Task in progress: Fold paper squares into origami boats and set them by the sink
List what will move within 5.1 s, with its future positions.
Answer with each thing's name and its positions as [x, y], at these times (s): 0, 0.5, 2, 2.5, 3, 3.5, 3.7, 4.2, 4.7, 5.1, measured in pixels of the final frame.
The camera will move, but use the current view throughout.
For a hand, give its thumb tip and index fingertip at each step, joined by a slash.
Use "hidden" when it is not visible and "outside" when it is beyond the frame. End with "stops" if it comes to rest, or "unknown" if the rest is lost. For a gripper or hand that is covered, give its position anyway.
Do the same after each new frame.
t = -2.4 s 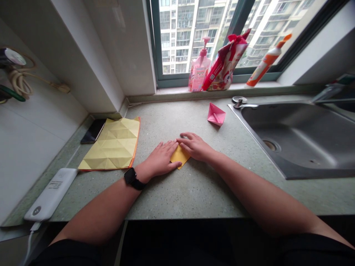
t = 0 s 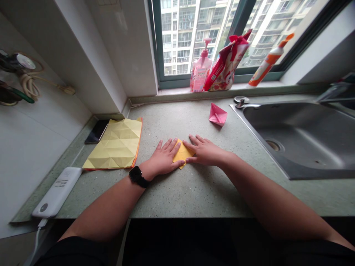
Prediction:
right hand: [183, 161]/[182, 142] [190, 153]/[195, 155] [179, 157]/[178, 141] [183, 150]/[178, 142] [180, 157]/[176, 153] [183, 153]/[181, 156] [183, 151]/[183, 154] [183, 147]/[184, 150] [183, 149]/[182, 149] [185, 146]/[182, 145]

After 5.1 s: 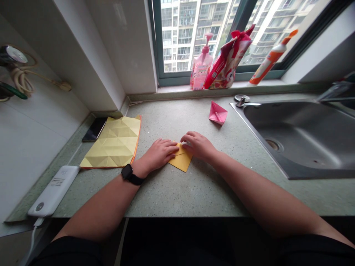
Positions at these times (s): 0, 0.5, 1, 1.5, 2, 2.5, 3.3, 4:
left hand: [175, 156]/[180, 153] [174, 154]/[182, 153] [188, 161]/[188, 150] [191, 160]/[187, 152] [178, 154]/[177, 159] [165, 155]/[164, 160] [172, 149]/[177, 141] [178, 149]/[175, 136]
right hand: [184, 145]/[181, 144] [185, 147]/[182, 138] [190, 144]/[184, 138] [186, 146]/[182, 138] [186, 147]/[182, 139] [186, 147]/[182, 139] [186, 148]/[182, 139] [179, 149]/[179, 136]

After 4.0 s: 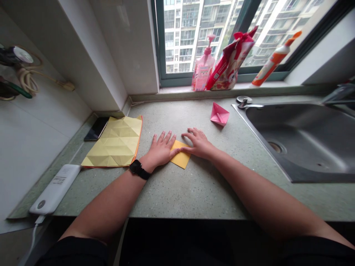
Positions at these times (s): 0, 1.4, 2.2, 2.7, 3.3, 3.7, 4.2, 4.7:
folded yellow-orange origami paper: [180, 154] [178, 153] [179, 154] [179, 148] [177, 137] [188, 150] [188, 152] [176, 146]
left hand: [180, 150]/[176, 137] [170, 153]/[172, 136] [176, 169]/[177, 155] [168, 153]/[176, 146] [174, 141]/[173, 146] [170, 144]/[171, 124] [173, 147]/[176, 150] [163, 148]/[167, 148]
right hand: [180, 150]/[181, 137] [188, 149]/[187, 134] [186, 143]/[182, 138] [188, 145]/[182, 137] [183, 145]/[179, 139] [187, 138]/[183, 135] [183, 139]/[180, 136] [182, 155]/[175, 148]

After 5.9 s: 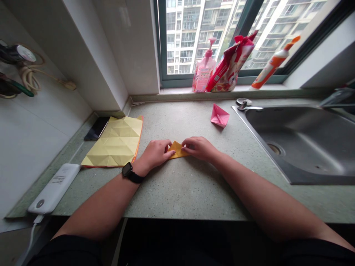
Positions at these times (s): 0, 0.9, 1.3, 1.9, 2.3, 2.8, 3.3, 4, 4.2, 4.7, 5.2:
folded yellow-orange origami paper: [177, 150] [180, 151] [182, 151] [182, 152] [176, 151] [176, 152] [177, 151] [180, 150] [179, 151] [177, 151] [179, 143]
left hand: [174, 152]/[171, 151] [176, 159]/[184, 159] [189, 170]/[189, 157] [187, 165]/[185, 161] [173, 164]/[170, 164] [167, 144]/[164, 148] [173, 157]/[172, 138] [178, 157]/[176, 151] [179, 156]/[177, 149] [174, 150]/[179, 143] [173, 140]/[177, 135]
right hand: [182, 149]/[181, 149] [184, 150]/[179, 145] [183, 150]/[181, 139] [184, 150]/[181, 140] [183, 150]/[181, 140] [183, 150]/[181, 140] [184, 150]/[181, 140] [184, 150]/[183, 144] [183, 159]/[180, 150] [180, 149]/[176, 142] [183, 140]/[183, 137]

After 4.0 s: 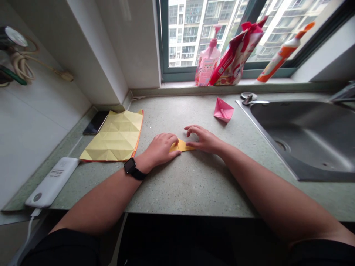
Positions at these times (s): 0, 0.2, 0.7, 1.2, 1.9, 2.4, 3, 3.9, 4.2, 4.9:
folded yellow-orange origami paper: [181, 146] [181, 146] [179, 145] [181, 137] [183, 133] [181, 139] [179, 137] [181, 131] [178, 140] [180, 146]
left hand: [180, 153]/[178, 146] [180, 151]/[178, 144] [175, 145]/[181, 138] [175, 134]/[179, 129] [173, 134]/[179, 129] [178, 136]/[173, 127] [177, 134]/[175, 137] [174, 133]/[173, 131] [175, 139]/[176, 130] [180, 144]/[180, 145]
right hand: [186, 145]/[185, 139] [185, 154]/[182, 145] [182, 144]/[178, 137] [185, 133]/[186, 131] [190, 129]/[188, 129] [183, 137]/[184, 129] [185, 134]/[184, 136] [189, 131]/[188, 132] [185, 137]/[182, 134] [185, 142]/[184, 144]

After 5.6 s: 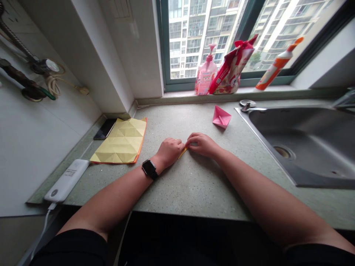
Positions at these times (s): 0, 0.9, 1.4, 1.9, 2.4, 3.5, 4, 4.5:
left hand: [184, 148]/[180, 151] [182, 149]/[183, 150] [180, 151]/[185, 151] [180, 154]/[186, 152] [181, 153]/[187, 150] [170, 154]/[169, 157] [187, 158]/[182, 141] [168, 144]/[166, 133]

